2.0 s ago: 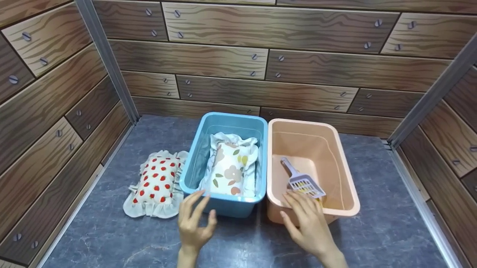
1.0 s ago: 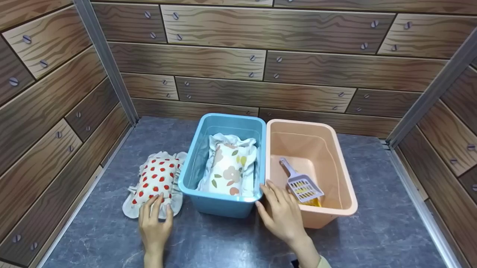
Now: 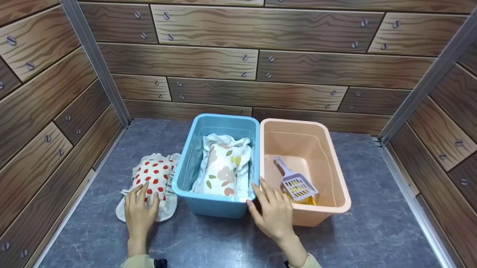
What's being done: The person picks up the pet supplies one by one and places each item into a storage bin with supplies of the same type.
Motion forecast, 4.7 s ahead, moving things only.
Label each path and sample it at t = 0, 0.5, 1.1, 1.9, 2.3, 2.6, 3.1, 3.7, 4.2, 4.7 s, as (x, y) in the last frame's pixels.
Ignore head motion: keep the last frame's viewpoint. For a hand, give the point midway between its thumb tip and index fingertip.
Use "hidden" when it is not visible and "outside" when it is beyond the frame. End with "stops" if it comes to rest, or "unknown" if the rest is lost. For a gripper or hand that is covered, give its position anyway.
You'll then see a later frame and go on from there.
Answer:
left hand: (162, 190) (157, 188) (156, 185) (162, 181) (163, 182) (163, 182) (164, 184) (163, 184) (163, 182) (158, 179)

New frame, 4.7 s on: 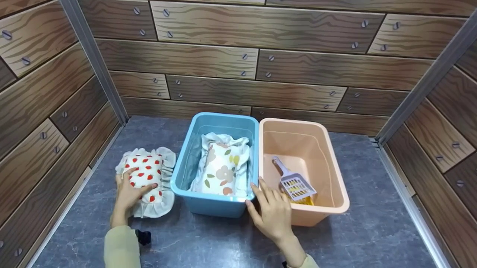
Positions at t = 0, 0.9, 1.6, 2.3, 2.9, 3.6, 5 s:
white ruffled strawberry-print pillow: (143, 180) (126, 166) (120, 156) (140, 146) (159, 146) (178, 145) (205, 147)
left hand: (155, 178) (138, 166) (132, 156) (149, 147) (166, 146) (186, 144) (212, 146)

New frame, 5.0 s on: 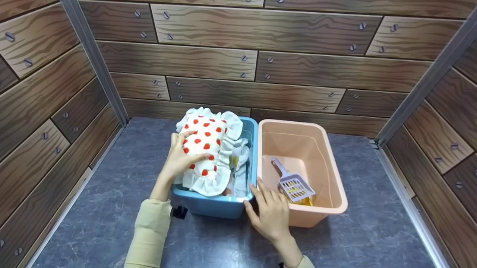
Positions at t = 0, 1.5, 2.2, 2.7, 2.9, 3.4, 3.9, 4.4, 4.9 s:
white ruffled strawberry-print pillow: (203, 147) (214, 154) (216, 154) (219, 156) (219, 157) (218, 160) (219, 161) stops
left hand: (211, 146) (222, 152) (223, 154) (223, 155) (223, 156) (225, 160) (224, 162) (224, 167) (224, 167)

